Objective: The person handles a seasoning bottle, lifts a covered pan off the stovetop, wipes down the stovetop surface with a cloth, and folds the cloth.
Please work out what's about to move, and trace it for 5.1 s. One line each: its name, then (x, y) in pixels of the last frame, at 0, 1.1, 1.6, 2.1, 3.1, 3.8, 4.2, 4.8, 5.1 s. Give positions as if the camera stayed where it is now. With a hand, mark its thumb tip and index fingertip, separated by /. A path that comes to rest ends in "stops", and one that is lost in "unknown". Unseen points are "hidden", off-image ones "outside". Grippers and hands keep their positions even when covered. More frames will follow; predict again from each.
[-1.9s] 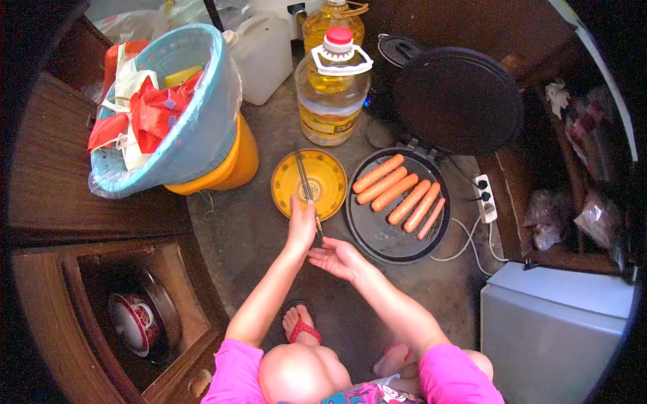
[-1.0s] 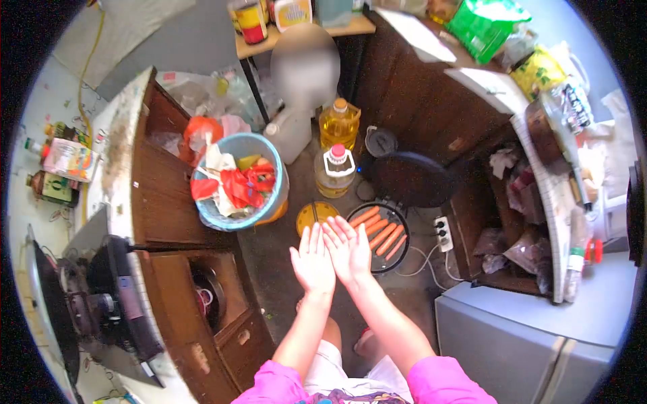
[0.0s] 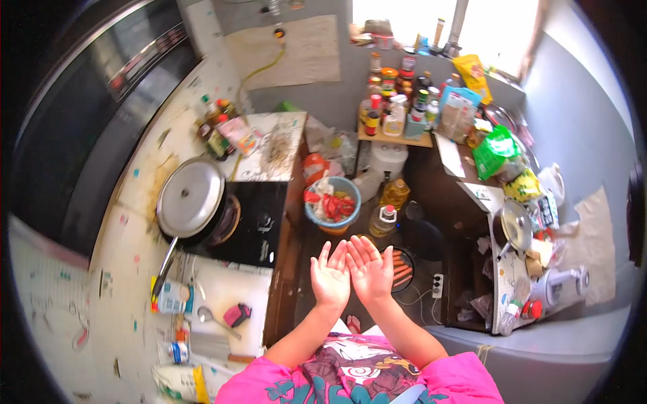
green-capped seasoning bottle: hidden hidden hidden hidden (166, 354) (158, 350) (151, 347) (157, 351) (165, 349)
blue and white plastic bag: (176, 352) (176, 352) (176, 352) (176, 352) (189, 359) (186, 354) (177, 350) stops
left hand: (311, 253)/(329, 239) (192, 381)/(192, 361) (178, 381)/(181, 368) (175, 370)/(176, 364) (182, 361)/(174, 358) (178, 361)/(178, 360) (157, 356)/(154, 351) (170, 361)/(166, 351) (173, 363)/(177, 351)
right hand: (392, 244)/(363, 236) (200, 338)/(193, 345) (180, 352)/(177, 357) (171, 347)/(172, 353) (165, 350)/(157, 345) (161, 351)/(153, 345) (149, 343)/(144, 332) (146, 340)/(141, 332) (154, 333)/(152, 326)

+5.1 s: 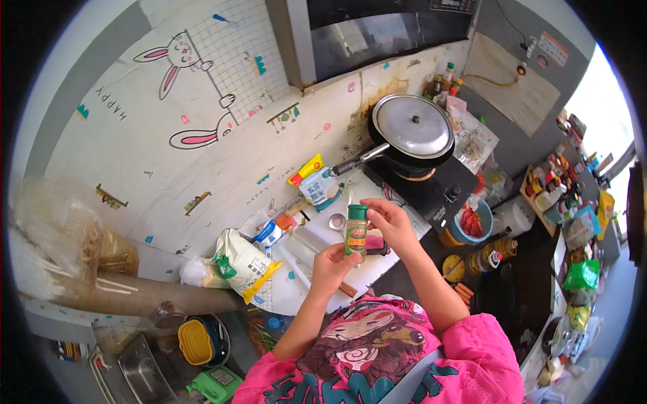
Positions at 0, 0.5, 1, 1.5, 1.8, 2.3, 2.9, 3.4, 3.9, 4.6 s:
green-capped seasoning bottle: (356, 231) (401, 244) (472, 272) (504, 295) (505, 291) (492, 260) (468, 242) (488, 276) (494, 301) (479, 294)
left hand: (358, 252)/(357, 242) (400, 263)/(400, 256) (469, 284)/(466, 284) (501, 305)/(499, 303) (504, 297)/(502, 298) (489, 265)/(487, 261) (464, 252)/(463, 242) (479, 282)/(482, 273) (485, 306)/(489, 297) (470, 290)/(471, 285)
right hand: (368, 208)/(361, 199) (418, 224)/(411, 216) (487, 261)/(484, 250) (514, 293)/(515, 279) (510, 289)/(509, 279) (499, 257)/(499, 249) (472, 242)/(475, 233) (493, 274)/(495, 271) (499, 303)/(502, 299) (480, 295)/(484, 294)

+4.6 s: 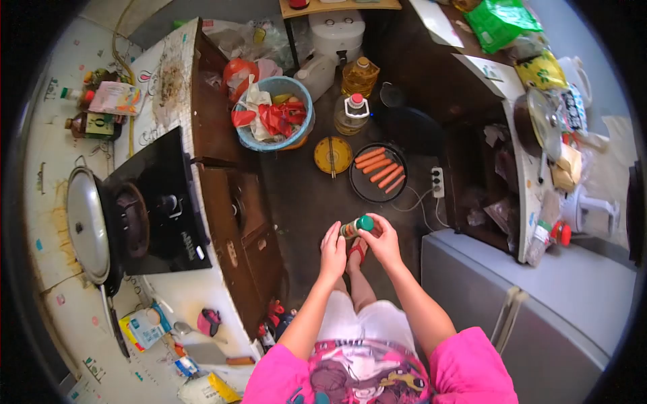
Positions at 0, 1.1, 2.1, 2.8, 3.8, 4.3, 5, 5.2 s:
green-capped seasoning bottle: (357, 226) (340, 186) (313, 218) hidden hidden hidden hidden hidden
pink and black cloth: (209, 322) (209, 322) (209, 322) (207, 324) (186, 288) (170, 252) (151, 265) (167, 264)
left hand: (340, 234)/(337, 220) (329, 186)/(333, 184) (255, 273)/(274, 248) (215, 339)/(197, 332) (174, 295)/(179, 289) (189, 274)/(175, 264) (168, 280)/(156, 273) (188, 282)/(173, 272)
right hand: (360, 228)/(367, 212) (342, 189)/(342, 180) (323, 229)/(300, 232) (204, 327)/(206, 327) (180, 292)/(173, 279) (181, 260)/(162, 256) (162, 266)/(148, 266) (181, 267)/(164, 267)

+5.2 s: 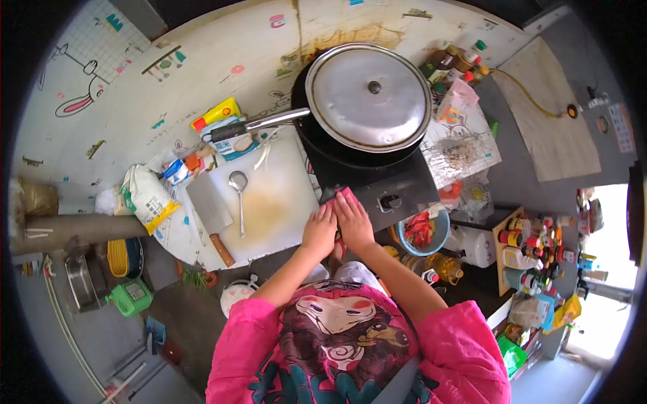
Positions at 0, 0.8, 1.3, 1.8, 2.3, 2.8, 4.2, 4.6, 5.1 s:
pink and black cloth: (340, 199) (339, 206) (367, 203) (364, 206) (364, 206) (364, 206) (364, 206) (365, 204) (345, 209)
black pan with metal lid: (365, 100) (365, 100) (365, 100) (365, 98) (365, 104) (459, 124) (492, 130) stops
left hand: (330, 226)/(333, 207) (327, 238)/(335, 216) (291, 166)/(295, 141) (246, 163)/(242, 150) (296, 224)/(294, 213) (402, 224)/(401, 215) (475, 188)/(465, 170) (383, 216)/(380, 194) (350, 229)/(349, 206)
right hand: (343, 219)/(337, 197) (342, 225)/(339, 204) (340, 210)/(347, 188) (284, 178)/(284, 170) (313, 166)/(306, 172) (426, 179)/(420, 179) (483, 158)/(473, 160) (439, 187)/(440, 179) (338, 235)/(346, 209)

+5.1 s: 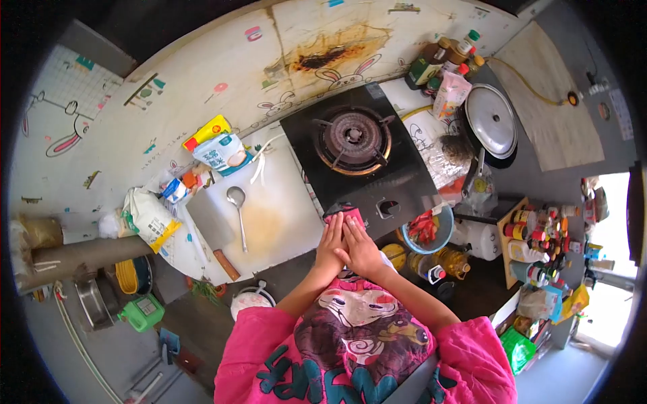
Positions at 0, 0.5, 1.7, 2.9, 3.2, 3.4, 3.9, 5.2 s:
pink and black cloth: (344, 218) (316, 173) (307, 155) (305, 149) (303, 146) (303, 145) (302, 144) hidden
white scallion strips: (260, 165) (260, 165) (260, 165) (260, 165) (265, 143) (272, 141) (262, 188) (256, 218)
left hand: (349, 239)/(347, 216) (329, 185)/(320, 166) (320, 171)/(306, 150) (285, 173)/(282, 158) (259, 157)/(255, 147) (261, 155)/(259, 149) (258, 201)/(253, 196) (271, 157)/(260, 152)
right hand: (337, 247)/(344, 220) (297, 203)/(310, 166) (282, 186)/(298, 150) (279, 169)/(300, 147) (275, 170)/(296, 143) (274, 172)/(295, 142) (277, 175)/(295, 142) unknown

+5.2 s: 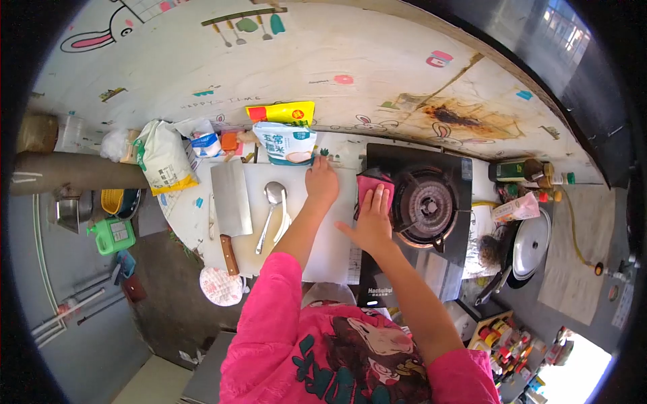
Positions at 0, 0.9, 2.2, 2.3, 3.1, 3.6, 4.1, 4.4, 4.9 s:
pink and black cloth: hidden (372, 219) (375, 220) (376, 198) (379, 197) (413, 259) (392, 265) (393, 294) (387, 301)
left hand: (334, 173)/(326, 160) (329, 240)/(328, 220) (363, 236)/(371, 217) (365, 213)/(373, 194) (368, 212)/(375, 197) (401, 270)/(411, 255) (374, 278)/(386, 263) (369, 308)/(384, 296) (364, 312)/(378, 300)

